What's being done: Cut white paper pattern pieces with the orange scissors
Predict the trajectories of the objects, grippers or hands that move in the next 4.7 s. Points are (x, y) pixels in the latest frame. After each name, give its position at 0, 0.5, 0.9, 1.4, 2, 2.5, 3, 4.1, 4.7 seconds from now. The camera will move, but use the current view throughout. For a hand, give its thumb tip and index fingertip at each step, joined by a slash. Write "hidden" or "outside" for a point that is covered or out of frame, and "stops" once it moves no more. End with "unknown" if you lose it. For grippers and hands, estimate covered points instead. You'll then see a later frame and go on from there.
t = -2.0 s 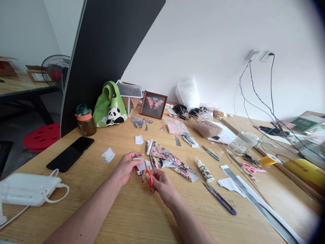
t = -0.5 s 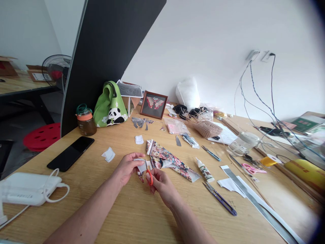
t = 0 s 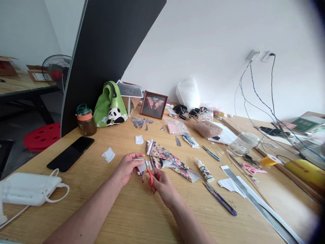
orange-handled scissors: (150, 176) (152, 172) (157, 168) (164, 165) (159, 167) (140, 195) (137, 203) stops
small white-backed floral pattern piece: (142, 165) (143, 164) (145, 163) (147, 163) (146, 160) (138, 151) (140, 154) (151, 161) (153, 164)
left hand: (146, 162)/(144, 156) (145, 161)/(143, 155) (145, 160)/(143, 155) (145, 162)/(145, 155) (143, 161)/(142, 154) (134, 154)/(131, 147) (137, 155)/(134, 149) (149, 163)/(147, 161) (147, 169)/(152, 159)
right hand: (146, 173)/(151, 180) (148, 169)/(152, 177) (154, 164)/(156, 171) (161, 162)/(161, 165) (156, 164)/(159, 168) (141, 198)/(143, 196) (143, 206)/(141, 202) (159, 162)/(156, 163) (159, 165)/(161, 159)

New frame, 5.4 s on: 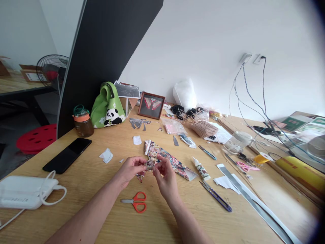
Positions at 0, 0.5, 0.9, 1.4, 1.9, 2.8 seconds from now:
left hand: (150, 168)/(149, 166) (150, 168)/(150, 163) (142, 157)/(139, 152) (152, 168)/(150, 167) (151, 168)/(149, 166) (144, 155)/(142, 158)
right hand: (153, 167)/(157, 158) (154, 167)/(155, 170) (157, 165)/(158, 167) (153, 168)/(153, 169) (152, 167)/(154, 166) (159, 162)/(160, 163)

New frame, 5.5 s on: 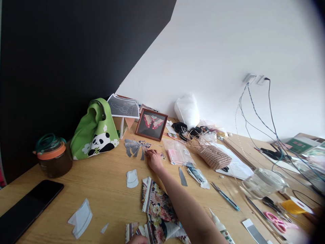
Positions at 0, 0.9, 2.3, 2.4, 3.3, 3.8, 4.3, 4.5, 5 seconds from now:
floral fabric scrap with white paper pattern: (133, 231) (133, 231) (133, 231) (133, 231) (133, 231) (137, 230) (133, 243) (143, 231) (148, 230)
right hand: (149, 156)/(145, 153) (154, 156)/(152, 152) outside outside (131, 236)/(131, 228) outside outside outside outside

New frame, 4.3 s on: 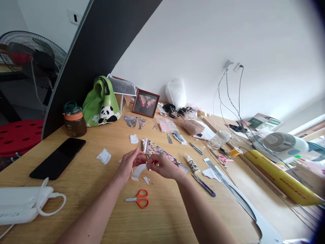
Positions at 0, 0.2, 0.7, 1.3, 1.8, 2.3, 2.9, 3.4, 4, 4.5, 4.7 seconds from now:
orange-handled scissors: (140, 199) (140, 199) (140, 199) (139, 198) (145, 199) (151, 188) (161, 151) (161, 156) stops
floral fabric scrap with white paper pattern: (140, 169) (145, 163) (148, 163) (142, 159) (143, 156) (141, 155) (150, 135) (153, 141) stops
left hand: (140, 149)/(144, 153) (149, 159)/(149, 161) (149, 163)/(148, 162) (144, 159)/(142, 157) (142, 158)/(139, 155) (139, 157)/(138, 154) (154, 135)/(150, 129) (159, 138)/(156, 132) (162, 140)/(158, 133) stops
right hand: (150, 166)/(148, 168) (151, 161)/(151, 164) (157, 160)/(156, 160) (148, 205)/(145, 200) (150, 203)/(150, 199) (153, 192)/(151, 190) (161, 150)/(158, 153) (161, 153)/(159, 157) stops

